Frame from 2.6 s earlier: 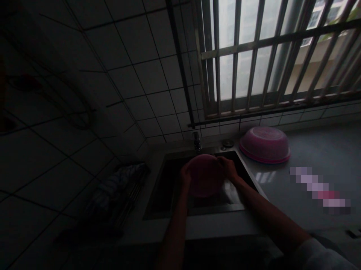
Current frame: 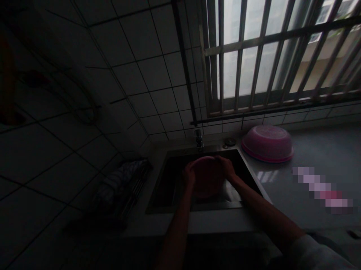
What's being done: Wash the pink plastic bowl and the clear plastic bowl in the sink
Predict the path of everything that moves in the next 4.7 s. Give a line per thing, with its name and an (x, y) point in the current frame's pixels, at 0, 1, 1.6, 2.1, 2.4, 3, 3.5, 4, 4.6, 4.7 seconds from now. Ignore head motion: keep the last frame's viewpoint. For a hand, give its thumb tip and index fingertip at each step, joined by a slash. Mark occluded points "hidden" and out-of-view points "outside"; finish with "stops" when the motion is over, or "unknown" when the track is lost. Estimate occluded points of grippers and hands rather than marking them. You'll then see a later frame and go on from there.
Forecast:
right hand: (217, 163)/(211, 158) (213, 167)/(205, 163) (212, 167)/(205, 163) (211, 167)/(204, 163) (217, 163)/(213, 159) (215, 165)/(210, 161) (215, 165)/(210, 161) (217, 164)/(212, 160) (215, 166)/(209, 162) (213, 167)/(205, 163)

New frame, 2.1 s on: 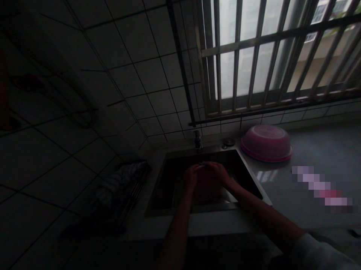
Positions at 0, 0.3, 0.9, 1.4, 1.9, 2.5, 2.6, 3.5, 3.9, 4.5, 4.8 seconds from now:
left hand: (196, 171)/(200, 165) (193, 170)/(196, 164) (194, 171)/(199, 165) (193, 170)/(197, 164) (191, 171)/(194, 163) (194, 171)/(198, 165) (196, 172)/(201, 166) (190, 170)/(193, 163) (193, 171)/(197, 164) (192, 171)/(195, 164) (196, 172)/(201, 167)
right hand: (210, 168)/(203, 164) (217, 164)/(212, 160) (215, 166)/(209, 162) (215, 166)/(210, 162) (216, 165)/(211, 161) (215, 167)/(209, 163) (212, 168)/(204, 164) (217, 164)/(214, 160) (215, 165)/(210, 161) (217, 164)/(212, 160) (212, 168)/(205, 164)

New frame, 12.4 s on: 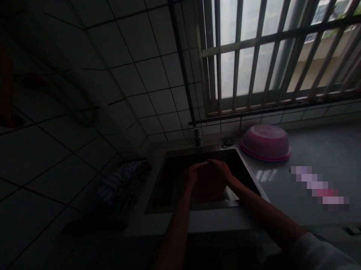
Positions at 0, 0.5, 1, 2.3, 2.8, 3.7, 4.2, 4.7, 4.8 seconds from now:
small pink plastic bowl: (209, 181) (209, 181) (209, 181) (208, 177) (206, 174) (208, 177) (208, 176) (206, 173) (208, 175)
left hand: (196, 170)/(201, 164) (196, 170)/(202, 164) (196, 170)/(201, 164) (192, 169)/(196, 162) stops
right hand: (214, 164)/(208, 160) (213, 164)/(207, 160) (213, 165)/(206, 160) (217, 161)/(212, 157) (217, 161)/(213, 156) (215, 163)/(210, 158) (216, 162)/(212, 157) (217, 160)/(215, 155) (217, 159)/(215, 155)

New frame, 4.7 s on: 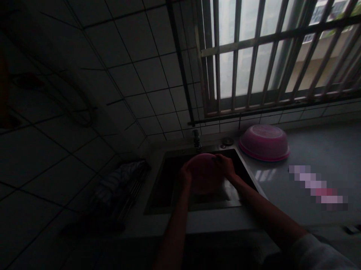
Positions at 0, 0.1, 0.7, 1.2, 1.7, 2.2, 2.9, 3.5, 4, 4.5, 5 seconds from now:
small pink plastic bowl: (205, 174) (207, 176) (203, 175) (211, 185) (203, 175) (210, 184) (209, 181) (206, 178) (209, 184) (205, 177) (208, 180)
gray-green dishcloth: (217, 160) (219, 160) (219, 162) (213, 164) (217, 161) (208, 164) (211, 164) (217, 161) (218, 161) (218, 161) (207, 161)
left hand: (189, 169)/(191, 162) (190, 169)/(193, 162) (187, 168)/(186, 161) (202, 169)/(205, 165) (188, 167)/(191, 162) (201, 169)/(202, 161) (196, 170)/(198, 159) (189, 168)/(190, 161) (203, 170)/(206, 162) (188, 168)/(190, 162) (197, 169)/(201, 164)
right hand: (216, 161)/(214, 156) (216, 160)/(214, 156) (217, 165)/(216, 161) (214, 171)/(210, 165) (216, 166)/(214, 160) (211, 170)/(208, 163) (213, 169)/(209, 163) (218, 165)/(215, 159) unknown

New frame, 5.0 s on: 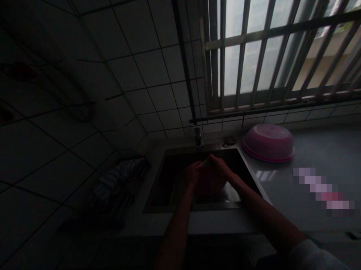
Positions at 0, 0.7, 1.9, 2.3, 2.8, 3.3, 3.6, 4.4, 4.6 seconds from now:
small pink plastic bowl: (209, 179) (209, 177) (209, 182) (198, 168) (208, 177) (199, 177) (194, 177) (208, 176) (206, 176)
gray-green dishcloth: (209, 160) (217, 160) (210, 165) (218, 159) (214, 162) (215, 163) (219, 159) (208, 159) (206, 160)
left hand: (198, 168)/(202, 162) (196, 165)/(193, 154) (202, 168)/(205, 161) (183, 164)/(184, 160) unknown
right hand: (212, 166)/(210, 162) (218, 164)/(215, 161) (209, 169)/(207, 167) (216, 162)/(216, 159) (213, 168)/(211, 164) (220, 152)/(215, 154) (227, 149)/(221, 150) (208, 163)/(204, 161) (203, 172)/(199, 170)

